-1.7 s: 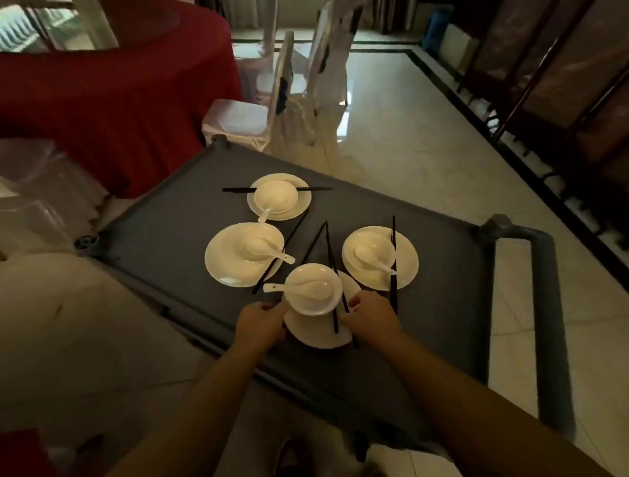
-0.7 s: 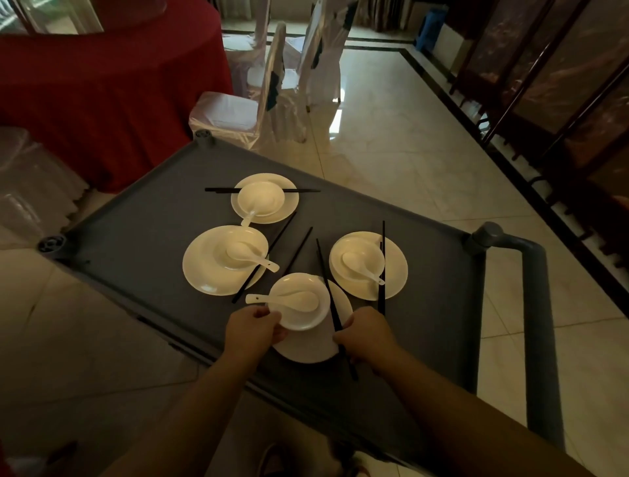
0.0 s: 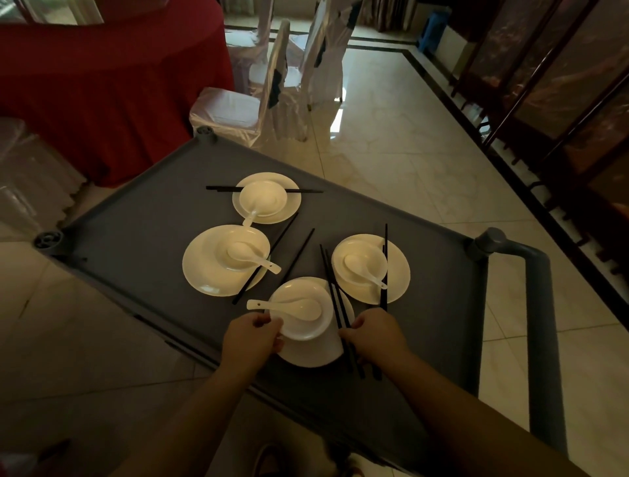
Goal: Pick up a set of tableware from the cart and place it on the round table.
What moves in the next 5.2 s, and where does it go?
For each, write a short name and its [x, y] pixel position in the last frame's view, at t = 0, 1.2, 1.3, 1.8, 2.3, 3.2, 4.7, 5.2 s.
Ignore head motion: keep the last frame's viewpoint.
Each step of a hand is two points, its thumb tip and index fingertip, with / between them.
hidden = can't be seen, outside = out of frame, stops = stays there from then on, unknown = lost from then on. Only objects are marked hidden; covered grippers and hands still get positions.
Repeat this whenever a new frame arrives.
white plate: [310, 332] [315, 369] [308, 395] outside hidden hidden hidden hidden
small white bowl: [301, 309] [289, 332] [274, 352] outside hidden hidden hidden hidden
white ceramic spoon: [287, 308] [274, 337] [258, 361] outside hidden hidden hidden hidden
pair of black chopsticks: [340, 309] [339, 330] [330, 349] outside hidden hidden hidden hidden
left hand: [275, 317]/[275, 318] [262, 379]/[258, 359] [251, 405]/[246, 385] outside unknown
right hand: [341, 330]/[350, 340] [349, 334]/[345, 332] [341, 341]/[337, 340] outside unknown

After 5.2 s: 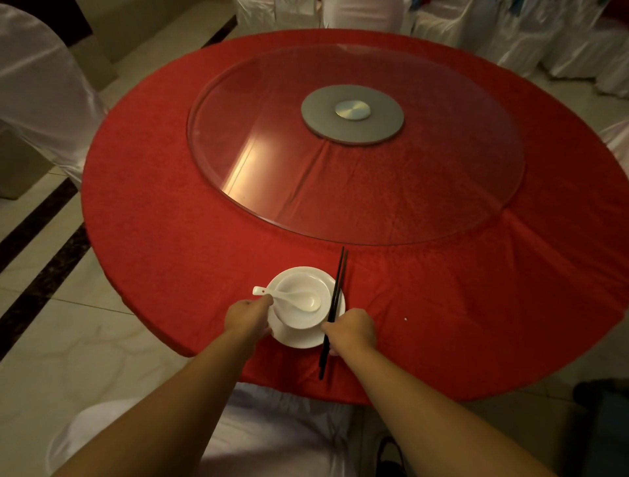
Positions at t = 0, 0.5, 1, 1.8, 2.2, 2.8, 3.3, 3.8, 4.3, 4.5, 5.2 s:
small white bowl: [302, 300] [302, 300] [302, 300] [302, 300] [302, 300] [298, 312] [311, 303] [303, 298] [302, 299] [302, 299] [310, 294]
white ceramic spoon: [289, 297] [289, 296] [289, 297] [289, 297] [289, 297] [260, 291] [311, 290] [315, 301] [317, 304] [316, 304] [323, 296]
pair of black chopsticks: [333, 311] [334, 310] [336, 303] [340, 297] [341, 300] [331, 321] [331, 321] [331, 321] [331, 321] [336, 315] [345, 306]
left hand: [270, 302]/[268, 307] [267, 306]/[265, 308] [324, 368]/[321, 356] [331, 364]/[332, 362] [336, 376]/[334, 366] [275, 315]/[276, 317] [288, 318]/[287, 310] [280, 316]/[279, 306] [264, 312]/[255, 305] [267, 323]/[264, 306] [276, 322]/[273, 303]
right hand: [324, 328]/[330, 334] [342, 314]/[338, 321] [344, 291]/[346, 295] [334, 283]/[340, 287] [339, 280]/[343, 290] [258, 295]/[256, 279] [291, 262]/[297, 260] [340, 286]/[346, 290] [358, 298]/[355, 302] [353, 309]/[351, 309] [351, 305]/[349, 301]

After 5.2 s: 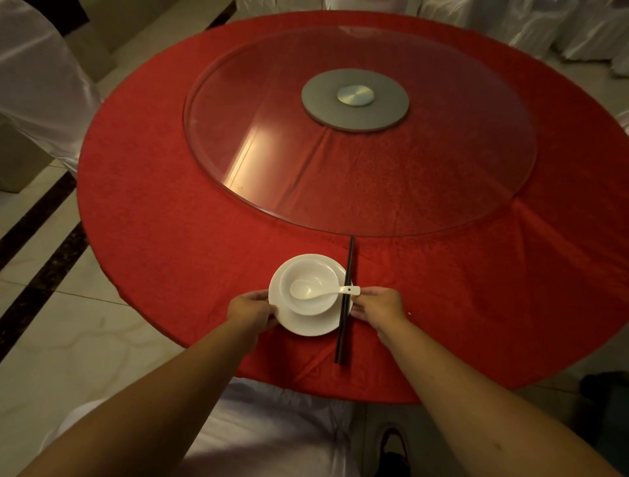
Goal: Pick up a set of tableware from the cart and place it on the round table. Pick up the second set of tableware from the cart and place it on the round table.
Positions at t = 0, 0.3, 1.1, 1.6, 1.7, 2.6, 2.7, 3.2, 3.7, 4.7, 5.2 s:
white plate: [311, 299] [308, 297] [351, 299] hidden hidden hidden hidden hidden hidden hidden hidden
small white bowl: [310, 287] [307, 285] [353, 293] hidden hidden hidden hidden hidden hidden hidden hidden
white ceramic spoon: [323, 290] [321, 288] [368, 296] hidden hidden hidden hidden hidden hidden hidden hidden
pair of black chopsticks: [345, 301] [342, 299] [398, 278] hidden hidden hidden hidden hidden hidden hidden hidden
left hand: [275, 316]/[273, 297] [270, 315]/[270, 295] [511, 321]/[503, 312] outside outside outside outside outside outside outside outside
right hand: [352, 298]/[350, 295] [351, 297]/[347, 292] [570, 363]/[571, 361] outside outside outside outside outside outside outside outside

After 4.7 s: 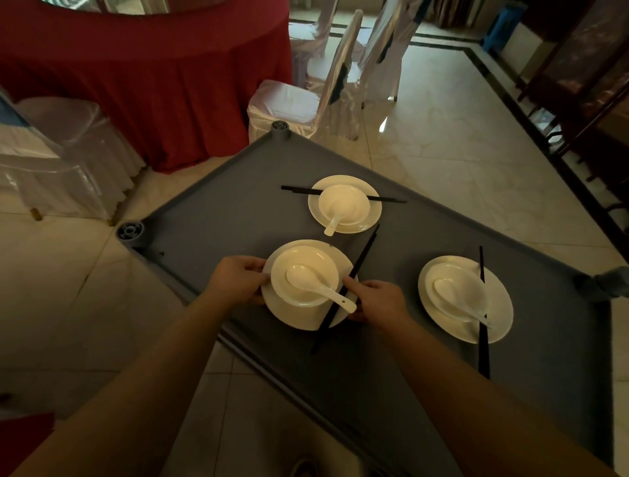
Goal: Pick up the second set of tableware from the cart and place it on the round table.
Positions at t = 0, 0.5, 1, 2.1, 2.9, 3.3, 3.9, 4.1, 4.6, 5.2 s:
white plate: [308, 287] [331, 354] outside hidden hidden hidden hidden hidden hidden hidden
small white bowl: [304, 276] [319, 341] outside hidden hidden hidden hidden hidden hidden hidden
white ceramic spoon: [320, 288] [347, 349] outside hidden hidden hidden hidden hidden hidden hidden
pair of black chopsticks: [346, 287] [372, 332] outside hidden hidden hidden hidden hidden hidden hidden
left hand: [270, 276]/[272, 267] [280, 363]/[274, 349] outside unknown
right hand: [343, 278]/[348, 288] [370, 330]/[372, 336] outside unknown

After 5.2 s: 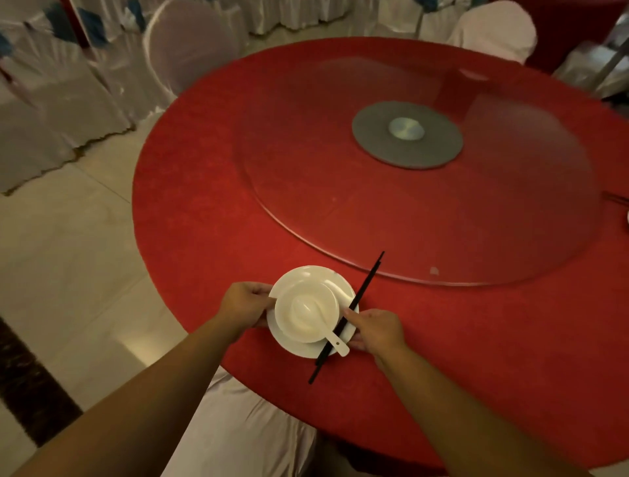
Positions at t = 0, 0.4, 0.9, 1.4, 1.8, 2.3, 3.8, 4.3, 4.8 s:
white plate: [313, 312] [308, 324] [302, 334] stops
small white bowl: [307, 312] [302, 327] [294, 335] [296, 333] [296, 333] [296, 333] [299, 326] [300, 327] [305, 325]
white ceramic spoon: [322, 326] [317, 343] [309, 351] [311, 349] [311, 349] [311, 349] [312, 329] [318, 336] [323, 331]
pair of black chopsticks: [347, 317] [341, 333] [333, 340] [334, 333] [334, 328] [333, 333] [329, 340] [331, 338] [334, 332]
left hand: [280, 305]/[279, 296] [279, 314]/[278, 306] [271, 323]/[271, 314] [288, 414]/[297, 395] [284, 406]/[299, 382] [289, 412]/[301, 394] [273, 342]/[269, 329] [262, 341]/[260, 331] [267, 344]/[268, 336]
right hand: [341, 312]/[351, 324] [336, 329]/[345, 340] [328, 334]/[339, 344] [342, 325]/[343, 309] [338, 330]/[332, 315] [337, 333]/[330, 327] [334, 345]/[336, 338] [345, 344]/[344, 343] [348, 338]/[346, 335]

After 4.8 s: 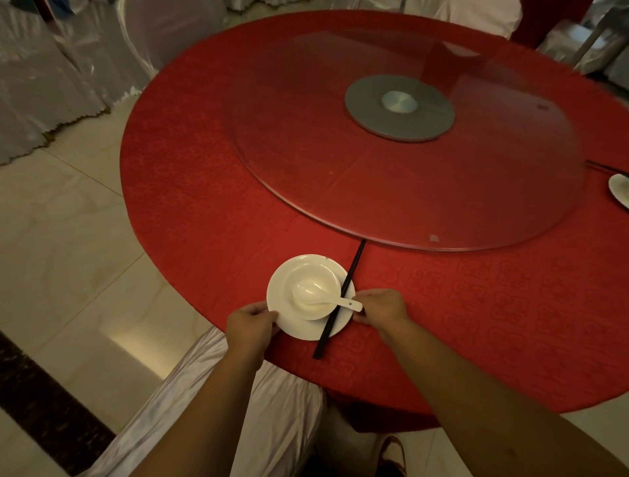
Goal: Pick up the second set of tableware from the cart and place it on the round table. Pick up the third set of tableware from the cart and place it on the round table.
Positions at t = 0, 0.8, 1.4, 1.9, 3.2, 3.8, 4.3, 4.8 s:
white plate: [311, 298] [312, 298] [338, 294] hidden hidden hidden hidden hidden
small white bowl: [313, 291] [314, 291] [341, 290] hidden hidden hidden hidden hidden
left hand: [274, 314]/[274, 306] [275, 309]/[273, 303] [447, 282]/[435, 271] outside outside outside outside outside
right hand: [353, 305]/[352, 301] [355, 304]/[353, 300] [500, 306]/[498, 302] outside outside outside outside outside

